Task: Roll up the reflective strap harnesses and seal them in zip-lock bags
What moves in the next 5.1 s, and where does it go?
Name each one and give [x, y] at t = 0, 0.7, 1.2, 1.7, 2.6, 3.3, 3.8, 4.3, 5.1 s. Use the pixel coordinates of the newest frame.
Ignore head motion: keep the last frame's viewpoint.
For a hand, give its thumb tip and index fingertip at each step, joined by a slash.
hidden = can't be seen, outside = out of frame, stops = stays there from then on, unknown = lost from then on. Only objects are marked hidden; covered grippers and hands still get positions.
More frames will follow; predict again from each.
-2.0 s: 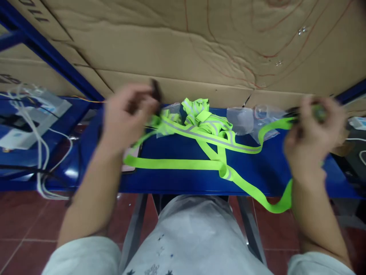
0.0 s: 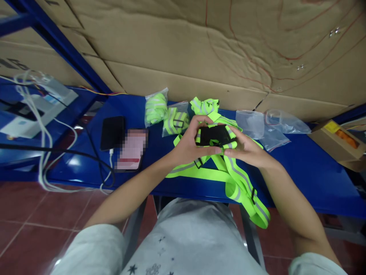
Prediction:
neon green reflective strap harness with black buckle: [218, 151] [222, 156] [221, 158] [221, 157] [218, 161] [216, 161] [216, 163] [215, 162] [210, 153]
left hand: [222, 153]/[210, 125] [230, 162]/[222, 152] [225, 150]/[224, 140] [227, 154]/[223, 143] [227, 154]/[222, 144] [225, 145]/[216, 149] [226, 154]/[224, 144] [226, 155]/[225, 143] [220, 138]/[214, 134]
right hand: [221, 154]/[217, 126] [229, 138]/[221, 142] [229, 142]/[226, 139] [234, 139]/[233, 139] [231, 140]/[221, 134] [231, 139]/[225, 144] [224, 148]/[212, 146] [227, 137]/[228, 141] [212, 110]/[210, 123]

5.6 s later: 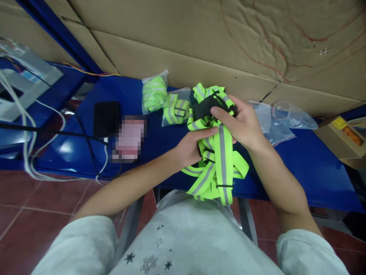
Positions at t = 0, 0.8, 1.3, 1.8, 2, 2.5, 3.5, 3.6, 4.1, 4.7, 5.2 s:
neon green reflective strap harness with black buckle: [215, 144] [208, 147] [210, 136] [204, 142] [205, 141] [208, 139] [204, 130] [201, 128] [191, 108] [206, 123] [206, 120]
left hand: [221, 127]/[228, 134] [220, 121]/[227, 123] [220, 127]/[233, 131] [197, 106]/[219, 118] [210, 122]/[217, 126] [221, 128]/[230, 129] [192, 93]/[212, 99] [186, 88]/[207, 96] [143, 64]/[183, 60] [190, 94]/[210, 93] [173, 85]/[207, 95]
right hand: [209, 107]/[211, 109] [233, 147]/[215, 118] [220, 111]/[223, 94] [228, 127]/[201, 111] [223, 138]/[206, 108] [214, 125]/[217, 105] [229, 103]/[232, 101] [222, 123]/[224, 122] [238, 129]/[237, 125] [218, 151]/[224, 129] [237, 137]/[237, 130]

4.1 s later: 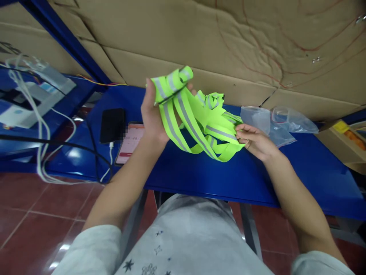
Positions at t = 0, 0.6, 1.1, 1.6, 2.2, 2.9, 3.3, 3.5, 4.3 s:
neon green reflective strap harness with black buckle: [192, 115] [205, 129] [206, 126] [204, 126] [207, 126] [203, 128] [199, 123] [199, 122] [212, 131]
left hand: [148, 77]/[184, 72] [190, 102]/[209, 101] [175, 94]/[206, 103] [177, 98]/[206, 100] [181, 93]/[203, 94] [176, 96]/[199, 95] [170, 92]/[193, 92] [168, 90]/[195, 91] [211, 132]/[214, 110]
right hand: [236, 134]/[236, 130] [218, 156]/[222, 134] [236, 142]/[235, 135] [220, 148]/[222, 146] [238, 137]/[239, 135] [222, 148]/[220, 141] [226, 146]/[223, 138] [237, 141]/[234, 131] [216, 122]/[220, 104]

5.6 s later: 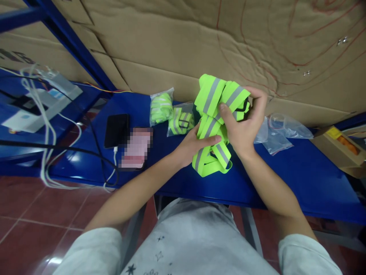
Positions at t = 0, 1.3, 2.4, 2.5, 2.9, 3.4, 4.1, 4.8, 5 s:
neon green reflective strap harness with black buckle: [217, 116] [224, 110] [211, 134] [209, 136] [208, 135] [211, 132] [208, 129] [210, 134] [211, 134]
left hand: [223, 139]/[217, 126] [197, 136]/[213, 120] [200, 125]/[219, 129] [189, 115]/[217, 126] [211, 134]/[212, 128] [211, 140]/[227, 140] [216, 136]/[216, 137] [215, 139]/[218, 123] [215, 133]/[216, 121]
right hand: [224, 105]/[237, 88] [237, 104]/[249, 86] [226, 124]/[216, 116] [227, 125]/[210, 122] [218, 127]/[214, 111] [212, 119]/[212, 118] [215, 123]/[212, 108] [212, 132]/[207, 112] [210, 129]/[208, 121]

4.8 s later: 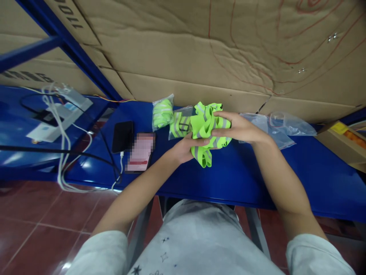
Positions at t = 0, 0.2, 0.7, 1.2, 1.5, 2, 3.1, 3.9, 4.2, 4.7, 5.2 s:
neon green reflective strap harness with black buckle: [207, 134] [208, 134] [206, 129] [205, 132] [211, 120] [217, 121] [212, 125] [218, 115] [217, 115] [213, 116] [216, 115]
left hand: [211, 139]/[215, 124] [211, 134]/[213, 122] [205, 123]/[210, 120] [211, 132]/[215, 133] [218, 137]/[214, 138] [212, 140]/[201, 100] [204, 119]/[209, 120] [200, 121]/[197, 117] [200, 122]/[200, 120] [190, 124]/[185, 128] [202, 124]/[198, 121]
right hand: [209, 133]/[204, 114] [206, 130]/[205, 122] [207, 129]/[204, 106] [209, 137]/[200, 118] [218, 109]/[213, 106] [230, 94]/[212, 104] [216, 113]/[210, 101] [230, 103]/[223, 99] [231, 103]/[224, 100] [224, 110]/[217, 101] [229, 110]/[222, 99]

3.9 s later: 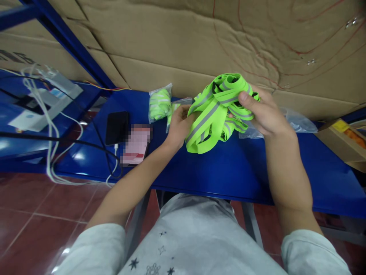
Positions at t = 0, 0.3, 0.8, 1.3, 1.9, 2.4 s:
neon green reflective strap harness with black buckle: [220, 107] [219, 107] [215, 108] [218, 108] [217, 116] [205, 123]
left hand: [200, 113]/[197, 110] [200, 115]/[200, 112] [189, 116]/[184, 120] [202, 117]/[198, 113] [203, 122]/[194, 84] [195, 116]/[207, 115]
right hand: [235, 94]/[226, 89] [236, 94]/[227, 90] [228, 101]/[220, 91] [233, 101]/[225, 88] [223, 119]/[217, 96] [199, 126]/[198, 92]

